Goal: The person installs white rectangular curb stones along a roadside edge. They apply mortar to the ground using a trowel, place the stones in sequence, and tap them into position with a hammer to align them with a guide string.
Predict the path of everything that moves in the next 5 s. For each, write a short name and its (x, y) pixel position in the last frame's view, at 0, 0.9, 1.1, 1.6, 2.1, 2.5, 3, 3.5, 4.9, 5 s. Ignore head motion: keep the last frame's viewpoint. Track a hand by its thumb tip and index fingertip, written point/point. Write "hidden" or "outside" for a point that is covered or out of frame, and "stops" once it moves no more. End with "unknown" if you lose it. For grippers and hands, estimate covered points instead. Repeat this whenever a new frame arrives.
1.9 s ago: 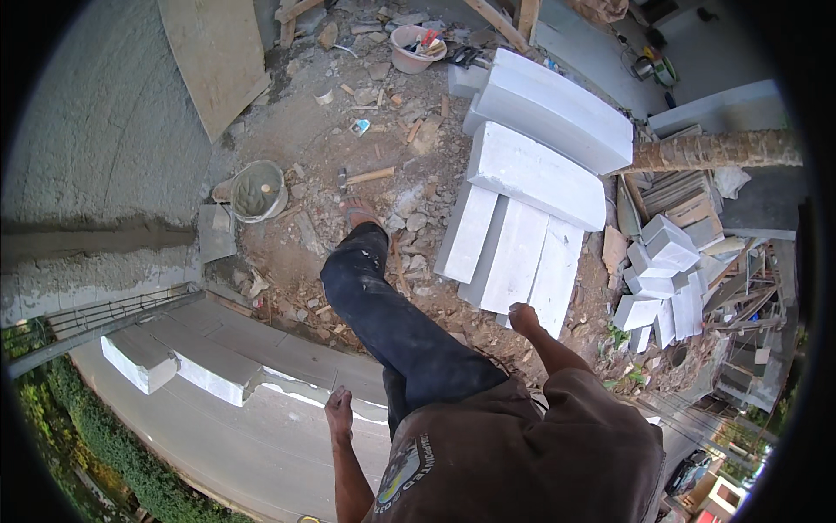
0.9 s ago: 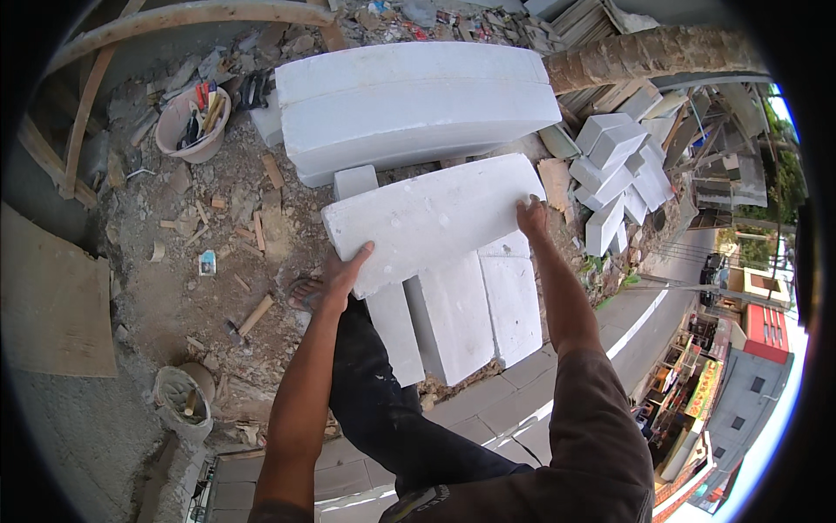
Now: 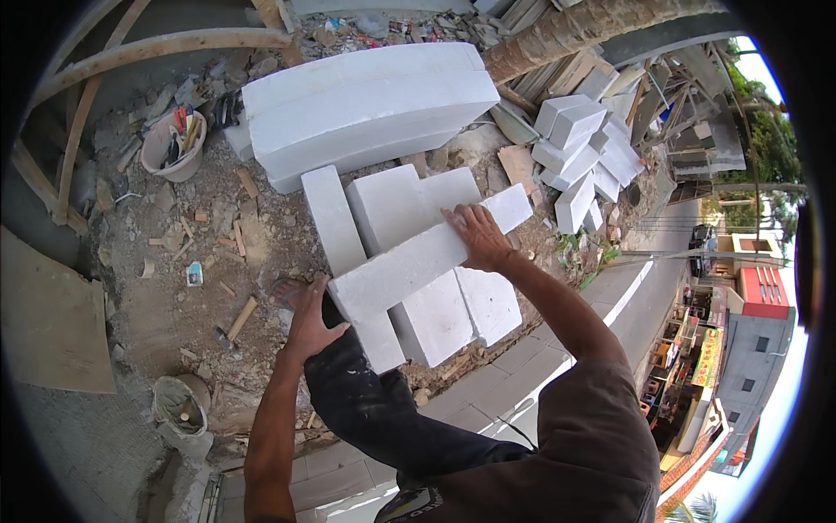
white rectangular block: (431, 252) (357, 299) (312, 410) outside outside outside outside outside (390, 502) (390, 502)
left hand: (341, 323)/(322, 275) (345, 320)/(332, 278) (302, 430)/(265, 415) outside (476, 507)/outside (474, 482)/(467, 500) outside outside (443, 463)/(447, 481) (442, 464)/(445, 481)
right hand: (461, 260)/(447, 210) (461, 260)/(425, 219) (410, 317)/(351, 289) (329, 512)/outside outside (371, 515)/outside outside outside (371, 498)/(392, 505) (371, 499)/(392, 507)

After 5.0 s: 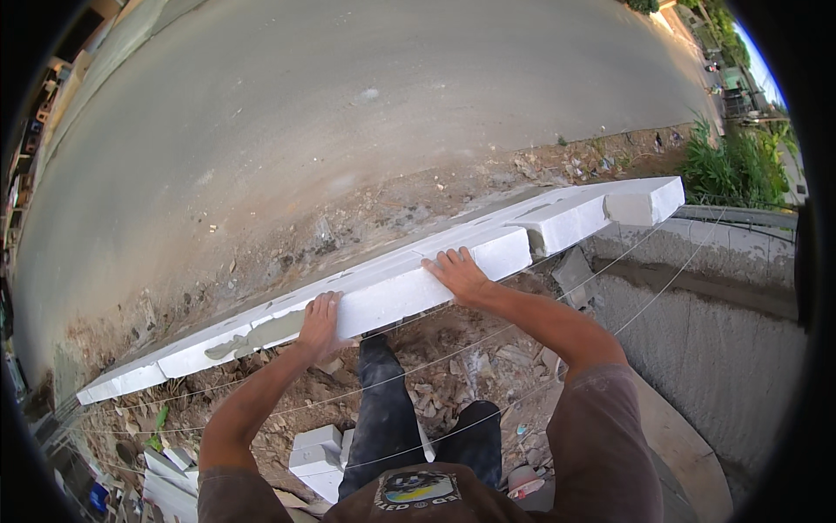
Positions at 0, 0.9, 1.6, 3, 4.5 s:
wooden-handled hammer: (515, 418) (515, 418) (515, 418) (517, 405) (461, 297)
left hand: (353, 346)/(338, 291) (365, 345)/(348, 291) (355, 315)/(341, 287) (331, 322)/(332, 279) (339, 323)/(345, 291)
right hand: (455, 294)/(427, 259) (468, 294)/(439, 257) (590, 411)/(590, 407) (509, 417)/(510, 416) (464, 326)/(473, 324)

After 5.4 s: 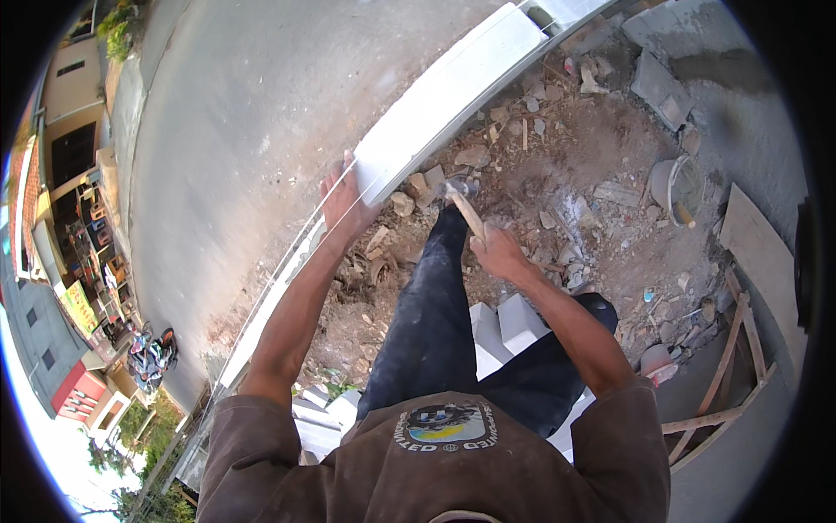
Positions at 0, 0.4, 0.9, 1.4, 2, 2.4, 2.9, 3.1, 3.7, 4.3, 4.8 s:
white rectangular block: (444, 102) (444, 101) (435, 100) (438, 117) (438, 117) (438, 117) (438, 117) (438, 117) (434, 121) (435, 123) (418, 129)
wooden-handled hammer: (464, 209) (337, 297) (348, 249) (441, 229) (473, 220) (485, 239) (456, 224) (436, 217) (399, 196) (408, 199) (399, 237)
thin white guide string: (320, 209) (320, 209) (320, 209) (320, 209) (399, 232) (341, 321) (217, 192) (248, 184) stops
left hand: (377, 203)/(343, 152) (370, 202)/(342, 152) (365, 202)/(339, 151) (382, 218)/(359, 161) (395, 240)/(397, 215) (329, 320)/(323, 303) (247, 166)/(238, 135) (360, 197)/(340, 134) (396, 173)/(374, 112) (400, 174)/(377, 111) (398, 164)/(379, 110)
right hand: (475, 242)/(485, 233) (359, 304)/(359, 297) (371, 270)/(374, 259) (431, 232)/(429, 240) (467, 220)/(464, 228) (483, 241)/(481, 250) (446, 230)/(443, 239) (419, 226)/(416, 234) (381, 207)/(377, 213) (386, 210)/(386, 214) (388, 266)/(401, 262)

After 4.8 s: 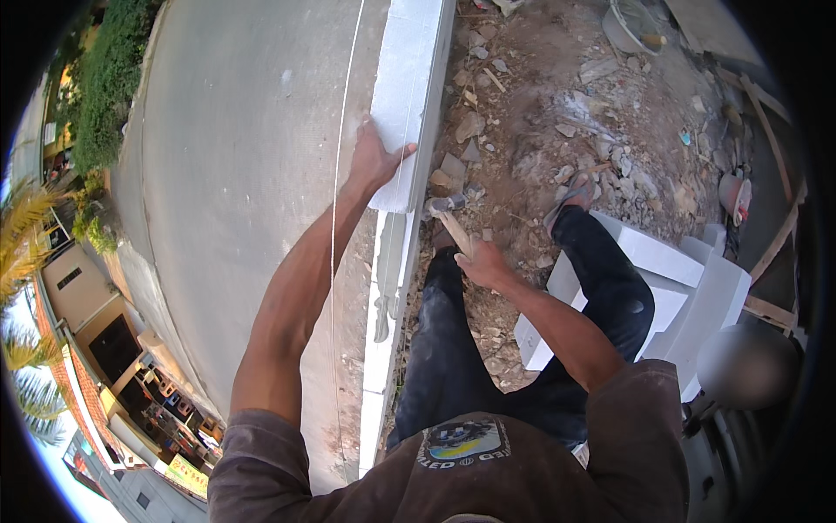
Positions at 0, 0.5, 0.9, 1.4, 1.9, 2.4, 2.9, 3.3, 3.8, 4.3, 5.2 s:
white rectangular block: (409, 92) (403, 93) (407, 81) (411, 83) (410, 93) (407, 74) (412, 79) (408, 88) (412, 95) (411, 87) (417, 91)
wooden-handled hammer: (456, 230) (412, 243) (410, 233) (451, 233) (444, 195) (472, 131) (435, 40) (439, 38) (408, 152) (417, 160) (411, 231)
left hand: (413, 147)/(365, 115) (416, 148)/(374, 122) (416, 146)/(373, 118) (413, 146)/(373, 119) (414, 147)/(369, 114) (420, 145)/(374, 116) (418, 148)/(372, 116) (407, 191)/(371, 162) (406, 193)/(370, 176) (407, 192)/(372, 177) (402, 191)/(363, 173)
right hand: (464, 255)/(473, 244) (438, 257)/(439, 257) (430, 255)/(432, 239) (453, 251)/(450, 256) (435, 199)/(431, 208) (465, 164)/(476, 162) (450, 76)/(463, 70) (454, 73)/(467, 68) (444, 177)/(454, 165) (451, 190)/(460, 182) (436, 247)/(438, 240)

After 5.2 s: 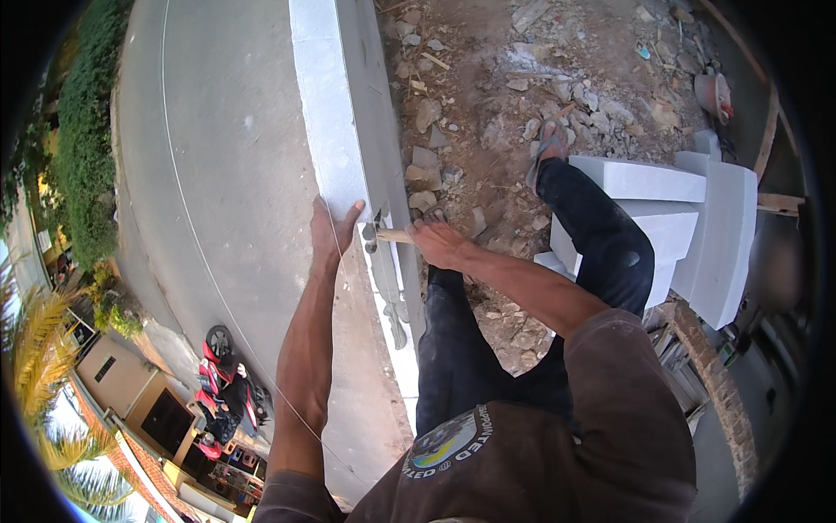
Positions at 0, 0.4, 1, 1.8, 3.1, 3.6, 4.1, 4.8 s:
wooden-handled hammer: (392, 235) (427, 190) (408, 189) (319, 98) hidden hidden (628, 136) (610, 113)
left hand: (364, 201)/(327, 196) (362, 202)/(328, 194) (364, 203)/(326, 197) (362, 204)/(330, 195) (221, 396)/(217, 363) (260, 473)/(247, 424) (491, 339)/(474, 304) (449, 329)/(446, 333)
right hand: (420, 244)/(421, 236) (417, 203)/(416, 211) (396, 196)/(395, 205) (352, 141)/(356, 120) (634, 262)/(627, 263) (638, 272)/(629, 273) (633, 152)/(633, 136) outside

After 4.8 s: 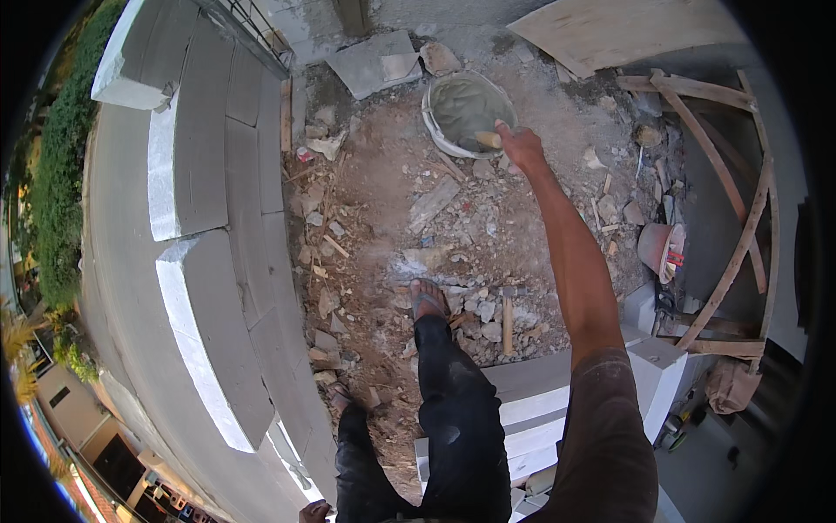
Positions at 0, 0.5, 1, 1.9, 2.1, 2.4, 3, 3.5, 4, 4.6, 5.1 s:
wooden-handled trowel: (479, 135) (485, 124) (463, 127) (380, 335) (344, 421) (317, 433) (294, 413) (281, 426) (270, 437) (285, 456) (300, 424)
left hand: (325, 503)/(327, 500) (356, 520)/(356, 516) (351, 518)/(347, 512) (322, 515)/(321, 508) (321, 520)/(319, 510) outside/(326, 519) (320, 512)/(309, 507) (323, 505)/(311, 498) (316, 515)/(306, 507) (314, 517)/(300, 510) (319, 515)/(307, 507)
right hand: (505, 129)/(515, 141) (509, 131)/(508, 126) (478, 145)/(485, 141) (436, 358)/(444, 342) (392, 426)/(388, 412) (353, 435)/(351, 423) (323, 418)/(328, 407) (309, 425)/(314, 420) (292, 432)/(299, 428) (311, 456)/(323, 446) (337, 430)/(331, 417)

